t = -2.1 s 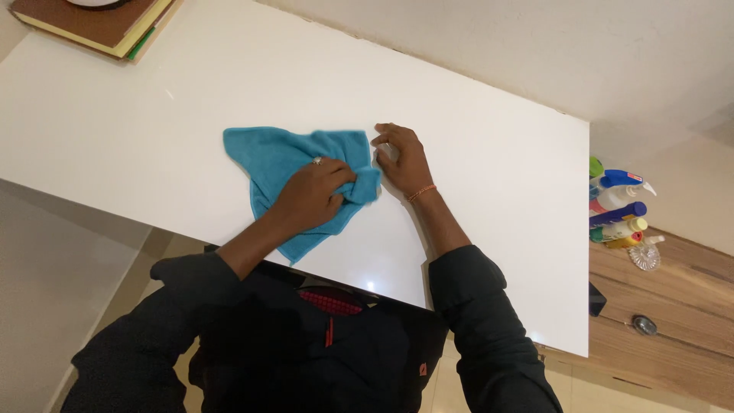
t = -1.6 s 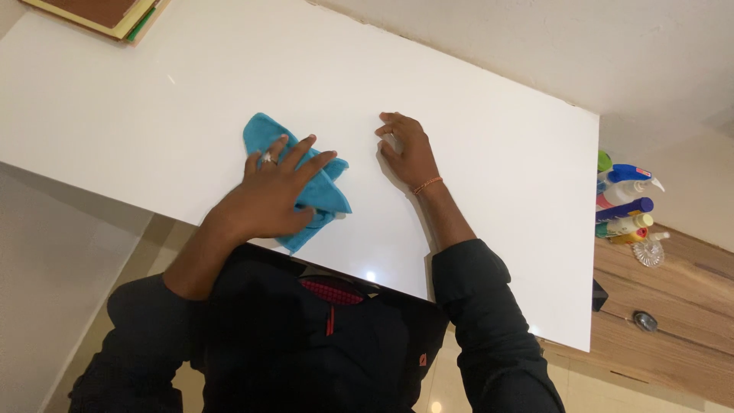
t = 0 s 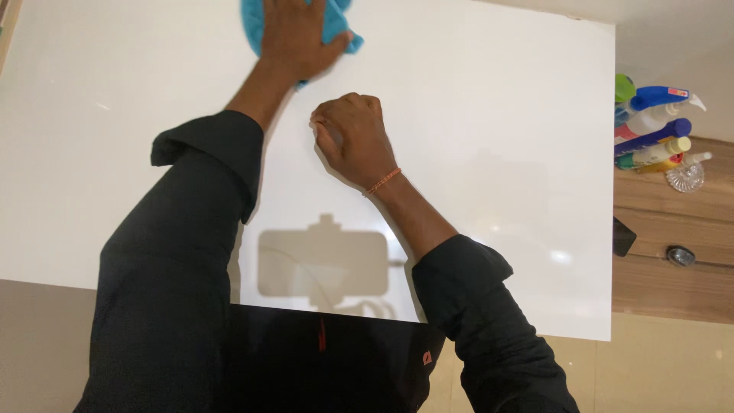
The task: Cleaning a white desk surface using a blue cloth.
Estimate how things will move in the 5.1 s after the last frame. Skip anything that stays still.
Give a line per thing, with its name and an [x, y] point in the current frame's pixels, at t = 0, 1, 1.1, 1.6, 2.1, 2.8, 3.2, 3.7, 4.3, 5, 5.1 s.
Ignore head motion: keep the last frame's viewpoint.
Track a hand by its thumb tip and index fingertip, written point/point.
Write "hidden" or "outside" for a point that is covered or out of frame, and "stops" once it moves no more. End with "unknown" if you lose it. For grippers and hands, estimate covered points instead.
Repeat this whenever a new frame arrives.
blue cloth: hidden [283, 25] [259, 21] [152, 15] [160, 27] [164, 30] [164, 28] [152, 23] [232, 39] [378, 32] [372, 31]
right hand: [319, 128]/[314, 127] [320, 133]/[316, 129] [322, 133]/[316, 130] [322, 129]/[317, 127] [324, 132]/[318, 129] [323, 135]/[314, 131] [332, 134]/[323, 129] [333, 129]/[330, 126] [335, 128]/[334, 131] [320, 146]/[318, 141] [320, 147]/[317, 142]

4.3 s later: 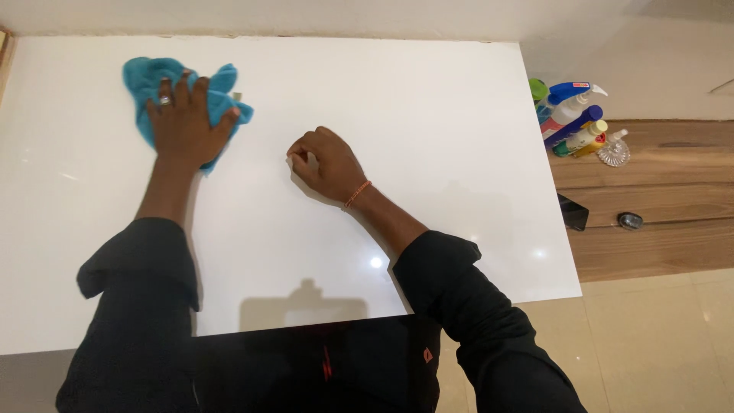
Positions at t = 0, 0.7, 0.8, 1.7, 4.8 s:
blue cloth: [186, 106] [312, 73] [307, 73] [306, 71] [251, 163]
left hand: [235, 111]/[200, 78] [340, 94]/[331, 60] [335, 86]/[325, 55] [330, 90]/[324, 65] outside/[294, 408]
right hand: [292, 158]/[292, 161] [283, 176]/[280, 173] [284, 177]/[280, 174] [286, 175]/[283, 171] [272, 178]/[269, 150]

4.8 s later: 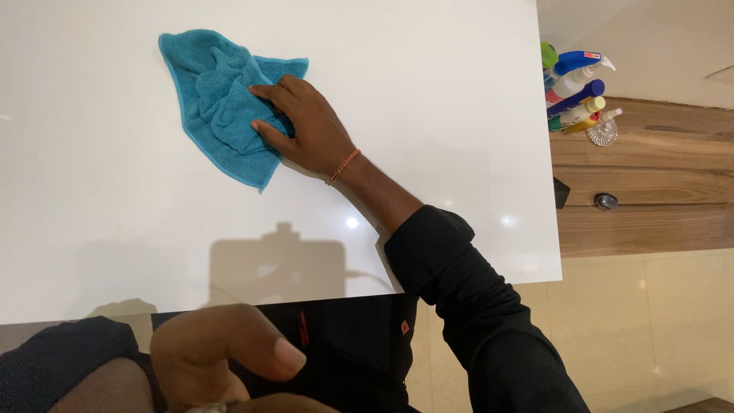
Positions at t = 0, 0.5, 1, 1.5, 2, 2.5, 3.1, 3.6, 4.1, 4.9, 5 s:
blue cloth: [229, 106] [247, 117] [245, 93] [253, 100] [239, 94] [234, 101] [238, 105] [232, 91] [240, 95] [239, 102] [238, 101]
left hand: [274, 399]/[264, 390] [232, 68]/[223, 22] [186, 58]/[180, 40] [189, 80]/[176, 64] [153, 49]/[146, 21] [100, 21]/outside [116, 49]/[109, 33] [121, 52]/[105, 17] [136, 47]/[120, 10] [149, 50]/[105, 20] [153, 52]/[113, 23]
right hand: [253, 126]/[253, 93] [256, 122]/[260, 110] [313, 57]/[313, 56] [321, 61]/[334, 52] [335, 75]/[324, 62] [344, 82]/[327, 74] [325, 114]/[289, 76] [333, 50]/[322, 60] [323, 69]/[344, 36] [319, 64]/[325, 67] [320, 64]/[324, 63]

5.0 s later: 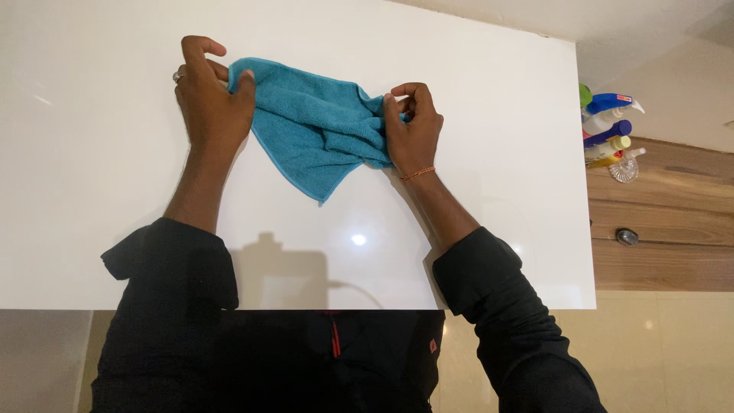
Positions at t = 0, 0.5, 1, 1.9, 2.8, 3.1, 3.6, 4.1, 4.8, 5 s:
blue cloth: [312, 124] [312, 120] [317, 120] [325, 122] [312, 82] [320, 107] [318, 127] [330, 146] [318, 170] [318, 170]
left hand: [242, 76]/[216, 51] [252, 83]/[254, 76] [256, 87]/[261, 81] [253, 78]/[258, 61] [244, 53]/[244, 91] [260, 107]/[269, 115] [263, 162]/[268, 174] [289, 148]/[298, 152] [268, 122]/[265, 103] [270, 121]/[274, 86]
right hand: [390, 96]/[394, 96] [374, 103]/[380, 104] [379, 99]/[378, 92] [413, 101]/[403, 90] [432, 94]/[424, 103] [447, 86]/[431, 101] [460, 128]/[423, 121] [361, 129]/[370, 102] [364, 130]/[369, 124] [367, 128]/[374, 103]

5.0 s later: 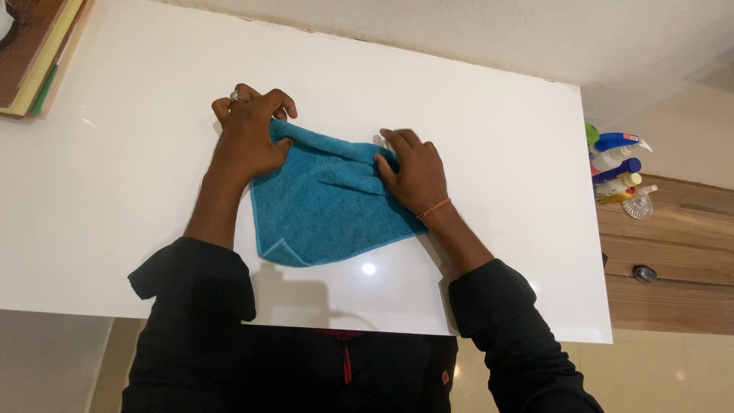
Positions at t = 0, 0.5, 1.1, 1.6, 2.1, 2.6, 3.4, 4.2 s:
blue cloth: [330, 195] [334, 192] [336, 191] [337, 185] [340, 159] [343, 160] [337, 185] [323, 190]
left hand: [287, 151]/[292, 120] [279, 136]/[283, 126] [271, 133]/[273, 124] [270, 113]/[273, 108] [288, 118]/[272, 76] [324, 141]/[294, 102] [278, 287]/[271, 260] [311, 214]/[311, 173]
right hand: [376, 156]/[382, 134] [387, 160]/[395, 154] [406, 147]/[405, 138] [410, 134]/[415, 129] [393, 146]/[406, 108] [370, 162]/[389, 123] [352, 201]/[360, 155] [328, 231]/[342, 174]

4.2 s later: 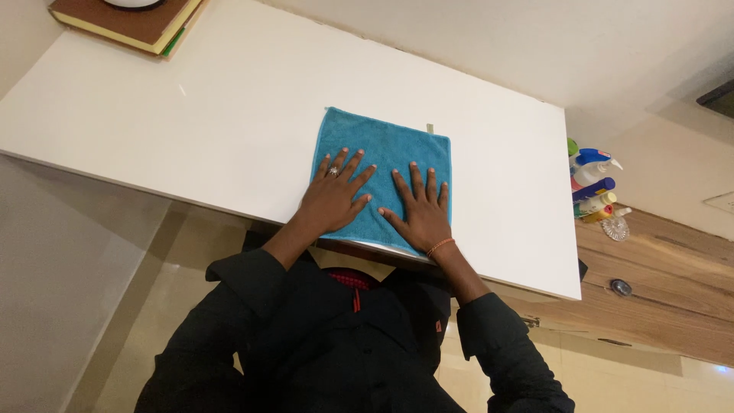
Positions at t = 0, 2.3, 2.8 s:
blue cloth: [381, 181] [270, 160] [237, 160]
right hand: [380, 212]/[395, 172] [267, 190]/[260, 150] [267, 215]/[258, 173]

